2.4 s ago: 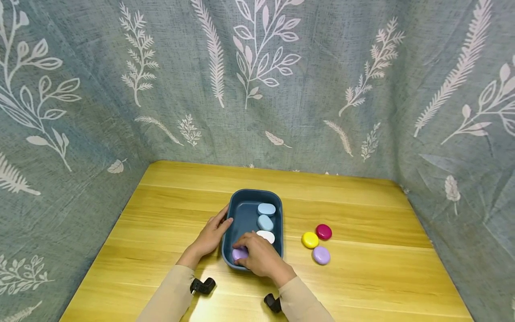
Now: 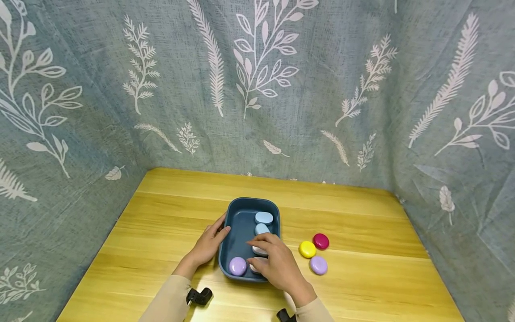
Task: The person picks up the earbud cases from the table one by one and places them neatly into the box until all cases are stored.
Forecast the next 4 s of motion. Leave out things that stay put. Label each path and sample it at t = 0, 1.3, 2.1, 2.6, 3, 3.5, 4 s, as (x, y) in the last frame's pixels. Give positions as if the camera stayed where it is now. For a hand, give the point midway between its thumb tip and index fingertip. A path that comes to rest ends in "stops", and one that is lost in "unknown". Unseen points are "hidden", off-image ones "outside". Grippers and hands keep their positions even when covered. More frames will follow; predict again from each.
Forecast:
right hand: (253, 249) (281, 241) (298, 242) (304, 243) stops

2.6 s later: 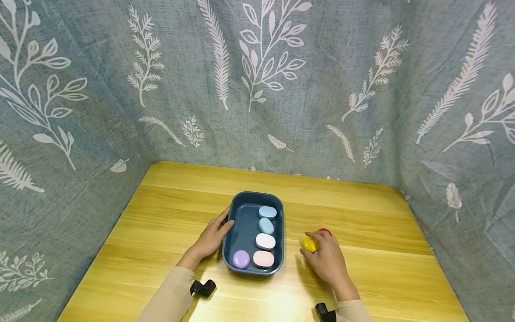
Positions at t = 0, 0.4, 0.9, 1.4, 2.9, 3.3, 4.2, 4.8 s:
round yellow earbud case: (310, 244) (310, 245) (308, 244) (307, 245) (298, 239) (293, 236) (278, 236) (270, 236)
right hand: (307, 238) (310, 240) (309, 240) (308, 240) (298, 234) (294, 232) (279, 232) (271, 234)

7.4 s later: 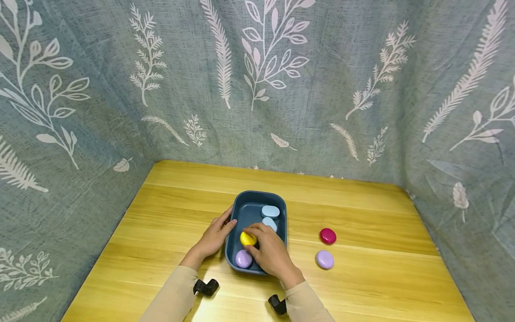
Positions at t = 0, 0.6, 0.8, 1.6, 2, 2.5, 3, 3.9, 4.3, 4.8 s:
right hand: (250, 235) (250, 235) (250, 235) (251, 236) (251, 236) (251, 235) (251, 233) (263, 224) (270, 224) (279, 225)

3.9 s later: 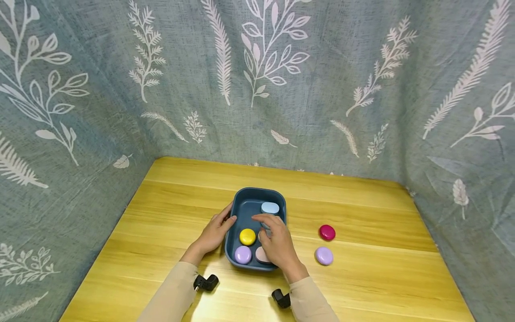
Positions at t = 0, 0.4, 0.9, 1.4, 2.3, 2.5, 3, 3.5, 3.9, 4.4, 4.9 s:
right hand: (262, 221) (270, 221) (278, 222) (286, 224) (300, 228) (302, 231) (309, 235) (316, 239) (319, 243) (321, 246) (321, 248)

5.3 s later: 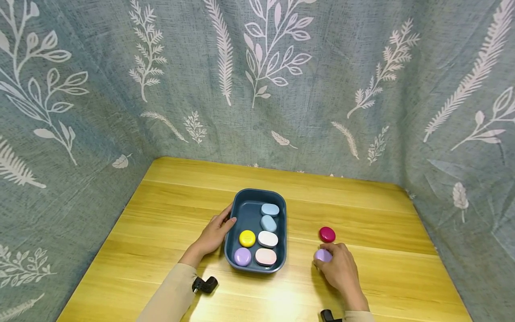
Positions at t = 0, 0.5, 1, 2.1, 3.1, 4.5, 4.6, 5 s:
round lavender earbud case: (323, 256) (323, 256) (320, 254) (306, 244) (292, 231) (271, 225) (270, 225) (265, 224)
right hand: (321, 250) (321, 250) (319, 247) (305, 237) (292, 226) (272, 220) (271, 220) (267, 220)

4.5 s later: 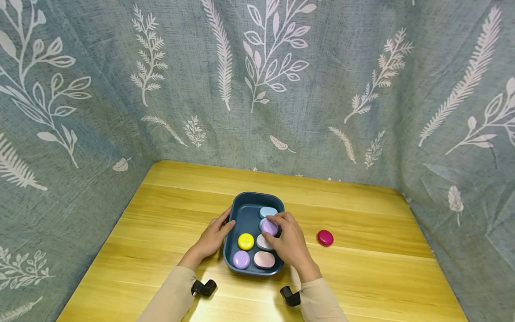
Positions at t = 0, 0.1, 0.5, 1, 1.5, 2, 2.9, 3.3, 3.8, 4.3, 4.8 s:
round lavender earbud case: (270, 227) (269, 227) (264, 227) (259, 226) (256, 224) (254, 224) (252, 224) stops
right hand: (270, 223) (269, 223) (265, 223) (261, 222) (259, 222) (257, 221) (255, 221) (255, 222) (253, 222) (252, 221) (254, 215)

